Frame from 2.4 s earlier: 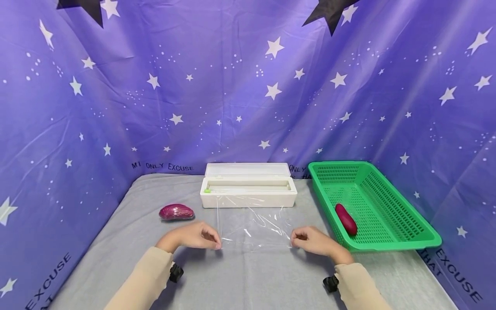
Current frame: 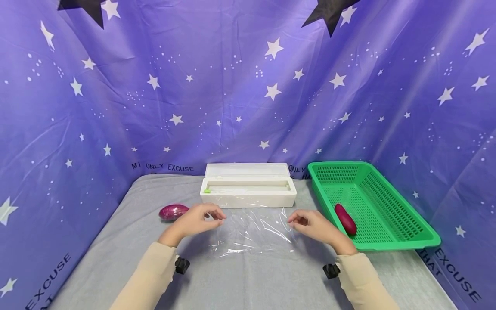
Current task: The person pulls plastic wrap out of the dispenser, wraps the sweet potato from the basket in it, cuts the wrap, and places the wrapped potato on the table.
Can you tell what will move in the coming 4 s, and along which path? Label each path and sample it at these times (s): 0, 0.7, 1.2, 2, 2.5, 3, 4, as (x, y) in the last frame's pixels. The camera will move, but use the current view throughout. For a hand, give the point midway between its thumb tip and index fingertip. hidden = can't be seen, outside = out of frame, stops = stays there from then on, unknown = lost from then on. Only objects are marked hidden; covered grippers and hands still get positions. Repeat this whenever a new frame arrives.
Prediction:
purple sweet potato: (346, 220) (346, 220) (346, 220) (346, 220) (346, 220) (346, 219) (347, 205)
left hand: (226, 222) (231, 216) (238, 215) (252, 212) (258, 211) (264, 211) (276, 209)
right hand: (295, 225) (312, 205) (333, 195) (345, 207) (350, 215) (352, 221) (352, 207)

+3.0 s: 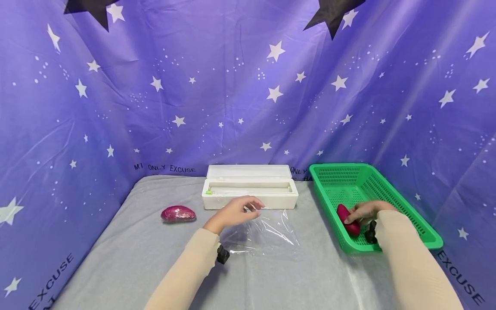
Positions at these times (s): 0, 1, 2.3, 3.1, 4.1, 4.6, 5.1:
purple sweet potato: (348, 220) (349, 206) (315, 207) (294, 214) (276, 211) (268, 215) (261, 228)
left hand: (266, 212) (278, 210) (293, 206) (293, 213) (273, 211) (265, 215) (258, 229)
right hand: (354, 223) (354, 208) (320, 209) (302, 217) (292, 215) (283, 219) (273, 230)

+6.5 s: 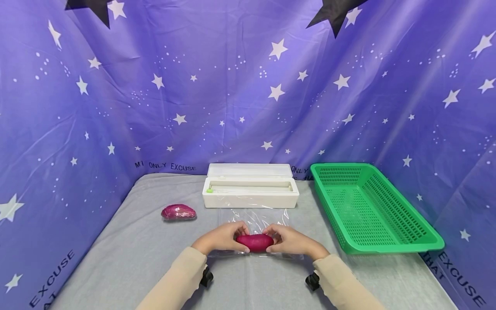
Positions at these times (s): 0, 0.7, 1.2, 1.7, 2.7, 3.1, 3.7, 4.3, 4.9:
left hand: (251, 246) (244, 246) (240, 260) (240, 256) (242, 243) (243, 239) (240, 234) (240, 230) (257, 236)
right hand: (268, 245) (283, 252) (284, 261) (284, 261) (281, 245) (280, 243) (277, 235) stops

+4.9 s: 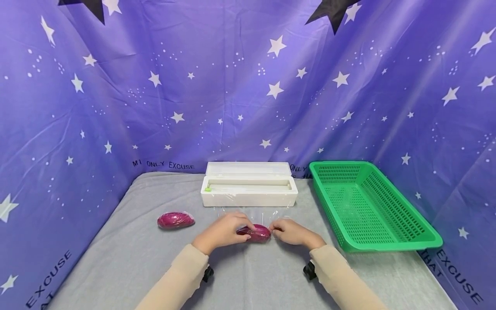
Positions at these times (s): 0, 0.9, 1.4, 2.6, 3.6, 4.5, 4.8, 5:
purple sweet potato: (253, 232) (253, 227) (253, 224) (252, 219) (250, 212) stops
clear plastic wrap sheet: (256, 220) (255, 219) (254, 218) (253, 215) (251, 212) stops
left hand: (255, 235) (255, 229) (254, 226) (253, 218) (249, 216) (250, 210) stops
right hand: (275, 235) (280, 230) (264, 225) (262, 220) (262, 215) (263, 212) (261, 209) (263, 205)

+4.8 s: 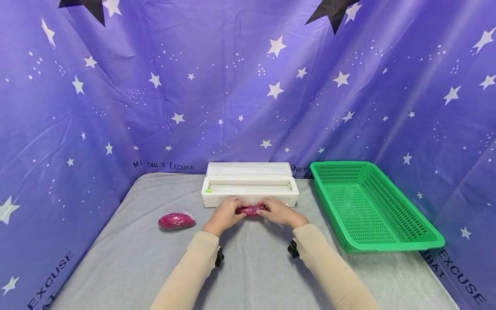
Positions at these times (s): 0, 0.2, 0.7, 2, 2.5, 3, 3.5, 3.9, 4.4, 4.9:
small green slide cutter: (208, 190) (208, 190) (208, 190) (208, 190) (208, 190) (209, 191) (212, 191) (215, 192) (217, 191) (221, 191)
left hand: (250, 211) (250, 211) (250, 213) (235, 191) (221, 187) (217, 190) (219, 193) stops
right hand: (261, 210) (264, 206) (284, 186) (297, 186) stops

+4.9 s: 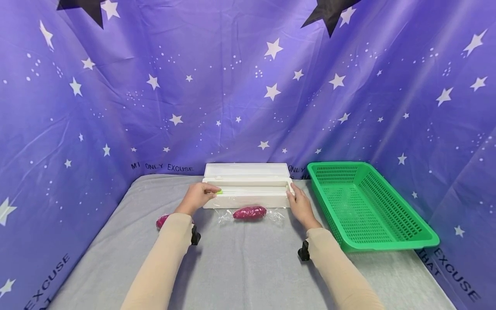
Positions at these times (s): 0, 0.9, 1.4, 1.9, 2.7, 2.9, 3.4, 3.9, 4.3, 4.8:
small green slide cutter: (219, 192) (225, 192) (226, 193) (230, 192) (236, 193) (237, 192) (238, 192) (244, 192) (249, 192) (253, 192)
left hand: (220, 194) (223, 193) (227, 194) (231, 194) (236, 194) (239, 193) (241, 192) (246, 193) (251, 193) (255, 193)

